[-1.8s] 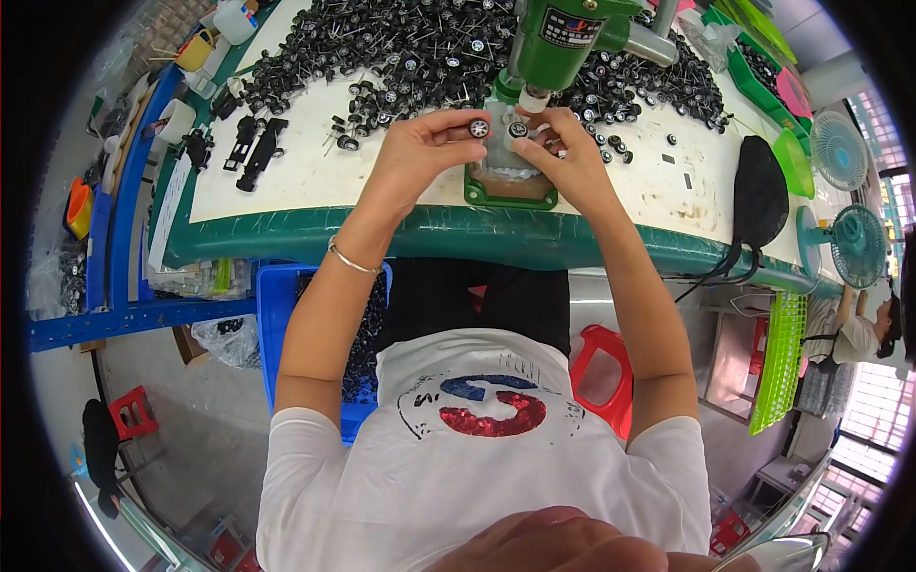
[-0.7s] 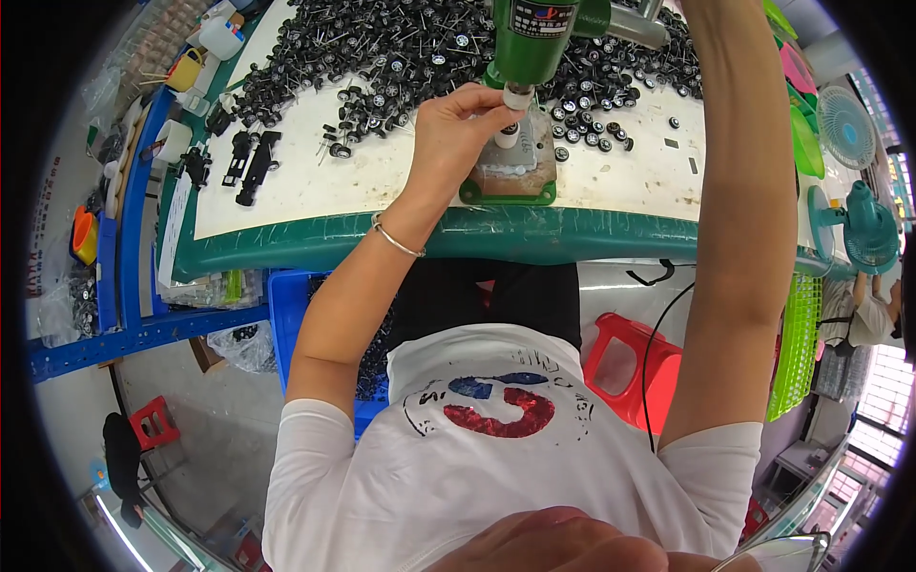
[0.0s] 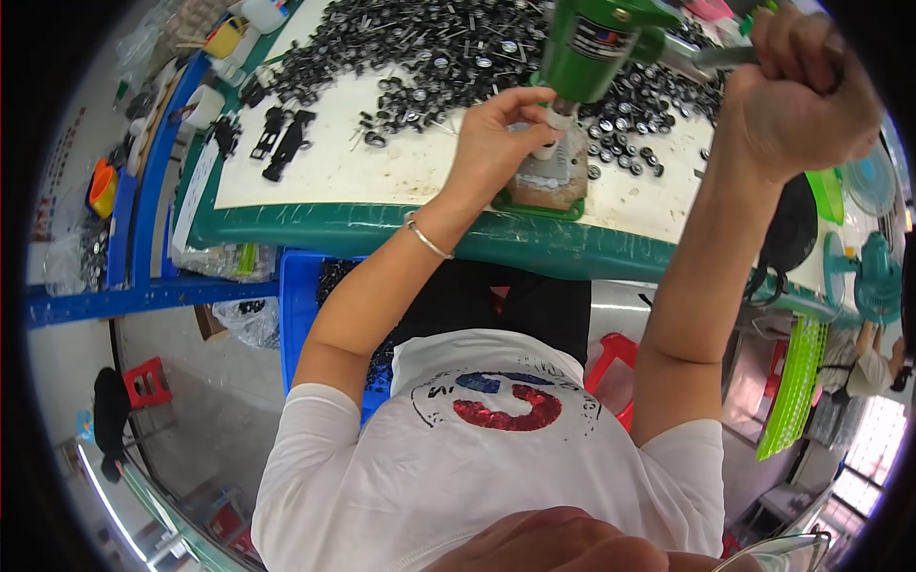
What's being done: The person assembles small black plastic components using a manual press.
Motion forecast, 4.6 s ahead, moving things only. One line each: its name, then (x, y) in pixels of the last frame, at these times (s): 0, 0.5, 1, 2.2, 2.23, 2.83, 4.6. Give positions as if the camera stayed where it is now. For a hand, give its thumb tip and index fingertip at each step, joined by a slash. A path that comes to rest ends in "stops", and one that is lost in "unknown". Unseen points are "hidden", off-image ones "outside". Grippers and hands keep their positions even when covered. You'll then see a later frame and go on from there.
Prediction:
metal press lever with red knob: (744, 57) (703, 10) (702, 21) stops
black wheel with metal axle: (551, 126) (448, 127) hidden hidden hidden hidden hidden
small black wheel: (548, 142) (444, 134) hidden hidden hidden hidden hidden
black wheel with metal axle: hidden hidden (457, 130) (532, 118) (537, 117) (551, 120) (444, 133)
small black wheel: hidden hidden hidden (546, 137) (546, 137) (545, 139) (443, 146)
left hand: (557, 134)/(554, 102) (442, 100)/(441, 87) (453, 141)/(446, 132) (524, 127)/(519, 117) (530, 129)/(527, 119) (556, 124)/(557, 115) (433, 103)/(438, 91)

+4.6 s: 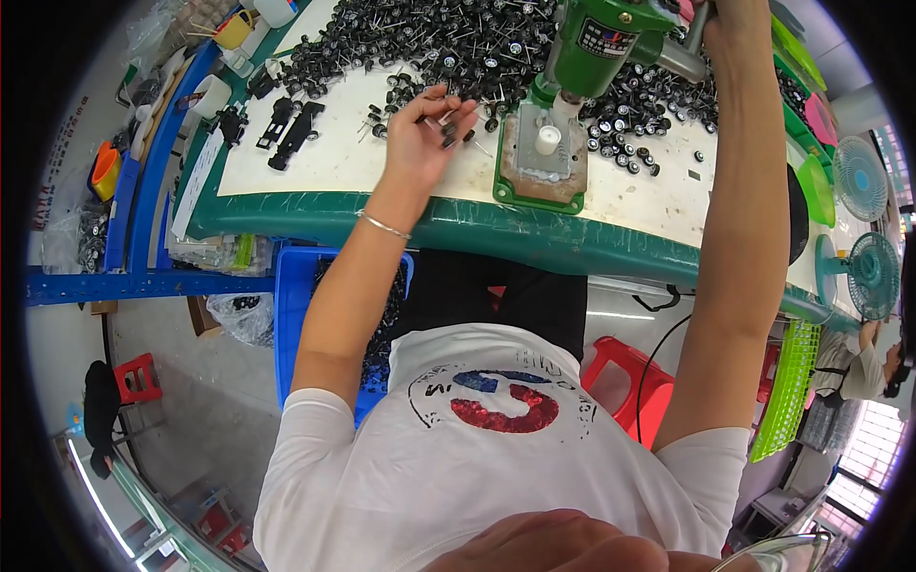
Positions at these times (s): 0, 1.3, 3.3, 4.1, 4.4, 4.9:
black wheel with metal axle: hidden (517, 104) (542, 122) (439, 141) hidden hidden
small black wheel: hidden (550, 134) (541, 136) (431, 156) hidden hidden
small black wheel: hidden hidden hidden hidden (592, 131) (547, 133)
left hand: (440, 99)/(445, 88) (519, 120)/(512, 116) (545, 126)/(543, 101) (456, 110)/(460, 113) (477, 129)/(479, 117) (483, 130)/(477, 124)
right hand: outside (546, 146)/(549, 130) unknown

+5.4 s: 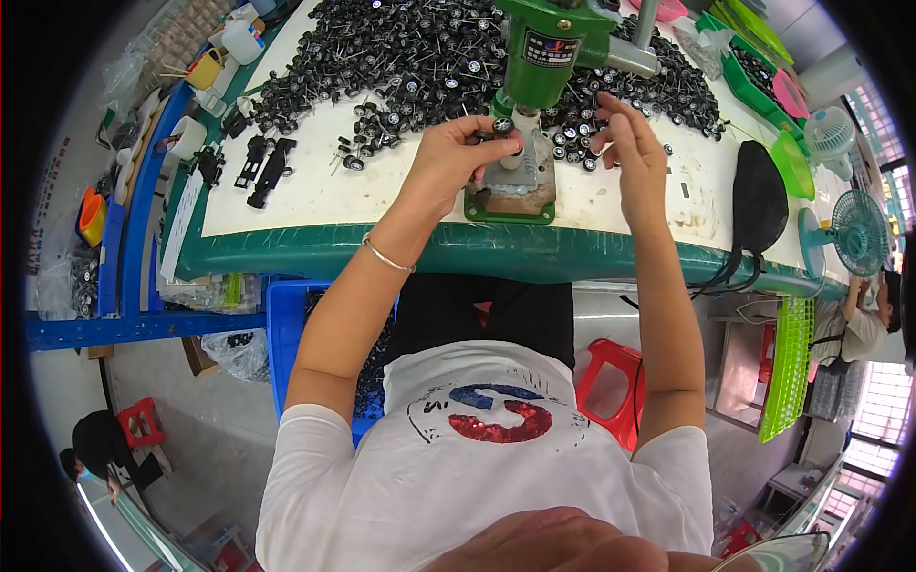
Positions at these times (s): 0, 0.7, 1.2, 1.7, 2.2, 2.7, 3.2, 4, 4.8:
metal press lever with red knob: (646, 21) (654, 22) (657, 31) (665, 57) outside outside (636, 16) stops
black wheel with metal axle: (502, 127) (524, 132) (518, 133) (520, 136) (511, 133) (370, 231) hidden hidden hidden
small black wheel: (514, 149) (514, 149) (514, 149) (514, 149) (509, 150) (389, 232) hidden hidden hidden
left hand: (515, 146)/(512, 135) (528, 135)/(520, 130) (521, 138)/(516, 132) (527, 138)/(520, 132) (523, 144)/(520, 127) (384, 248)/(391, 227) (315, 203)/(311, 195) (466, 140)/(452, 117) (458, 194)/(454, 183)
right hand: (613, 117)/(600, 100) outside unknown

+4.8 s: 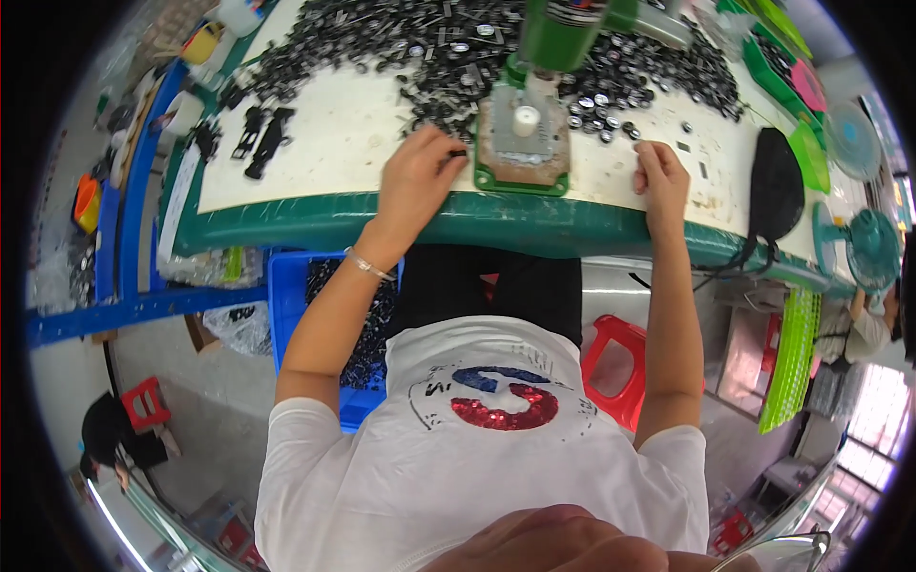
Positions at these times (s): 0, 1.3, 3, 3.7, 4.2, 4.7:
black wheel with metal axle: (458, 153) (506, 97) (531, 102) (417, 136) hidden hidden
small black wheel: hidden (527, 113) (525, 116) (412, 140) hidden hidden
black wheel with metal axle: hidden hidden hidden hidden (412, 176) (437, 122)
small black wheel: hidden hidden hidden hidden (593, 126) (524, 113)
left hand: (463, 161)/(459, 150) (502, 113)/(502, 103) (532, 110)/(532, 87) (447, 136)/(440, 126) (426, 170)/(423, 170) (439, 137)/(437, 135)
right hand: (641, 145)/(633, 148) (547, 102)/(541, 92) unknown

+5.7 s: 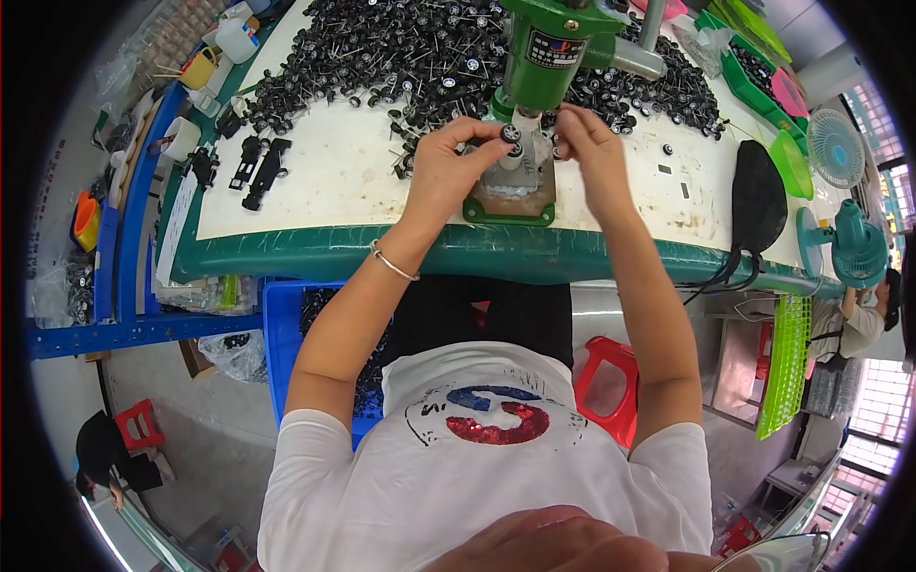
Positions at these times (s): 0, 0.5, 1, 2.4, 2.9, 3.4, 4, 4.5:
metal press lever with red knob: (653, 21) (658, 23) (663, 38) (663, 28) (647, 28) stops
black wheel with metal axle: (510, 134) (522, 134) (516, 137) (429, 130) hidden hidden hidden hidden
small black wheel: (514, 150) (514, 150) (514, 150) (409, 166) hidden hidden hidden hidden
black wheel with metal axle: hidden hidden hidden hidden hidden (444, 164) (444, 133) (434, 94)
small black wheel: hidden hidden hidden hidden (557, 153) (562, 158) (514, 149) (514, 149)
left hand: (505, 147)/(504, 137) (524, 135)/(524, 128) (520, 141)/(518, 133) (396, 123)/(409, 107) (437, 171)/(441, 160) (436, 173)/(432, 162) (441, 146)/(438, 141) (439, 109)/(435, 105)

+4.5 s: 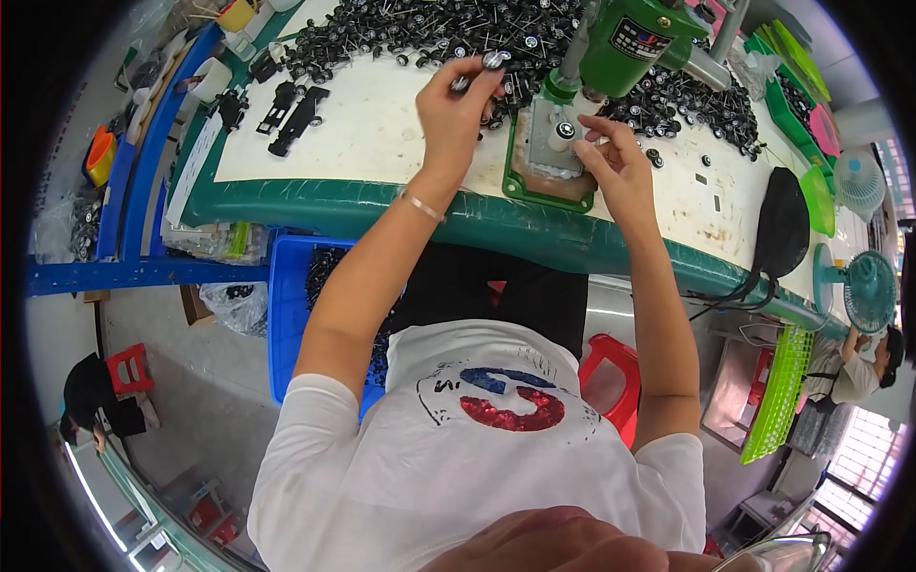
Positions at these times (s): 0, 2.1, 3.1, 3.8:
black wheel with metal axle: (494, 61) (568, 118) (566, 120) (456, 165)
left hand: (497, 77)/(492, 73) (574, 121)/(570, 113) (563, 125)/(563, 100) (487, 171)/(475, 169)

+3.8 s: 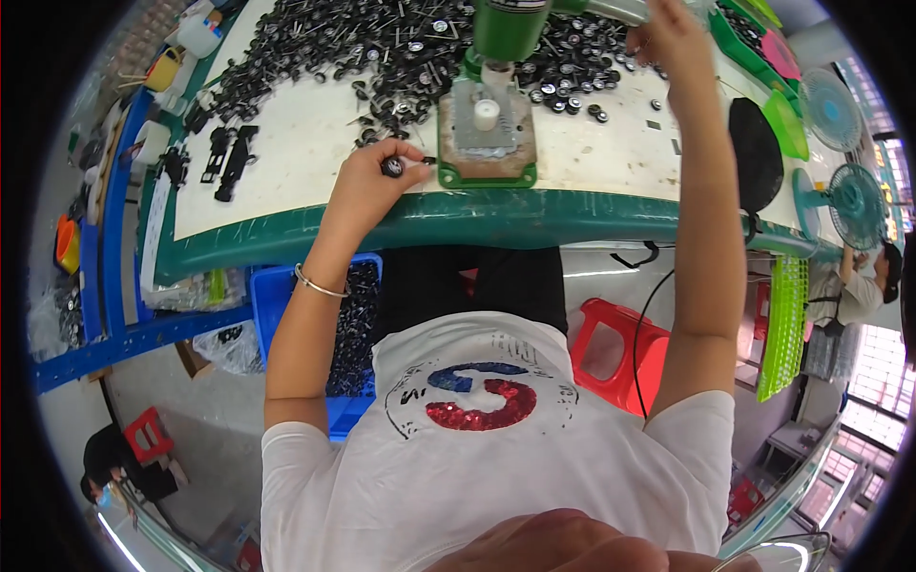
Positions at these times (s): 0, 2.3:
black wheel with metal axle: (428, 160) (497, 93)
left hand: (426, 166)/(415, 167) (502, 94)/(497, 87)

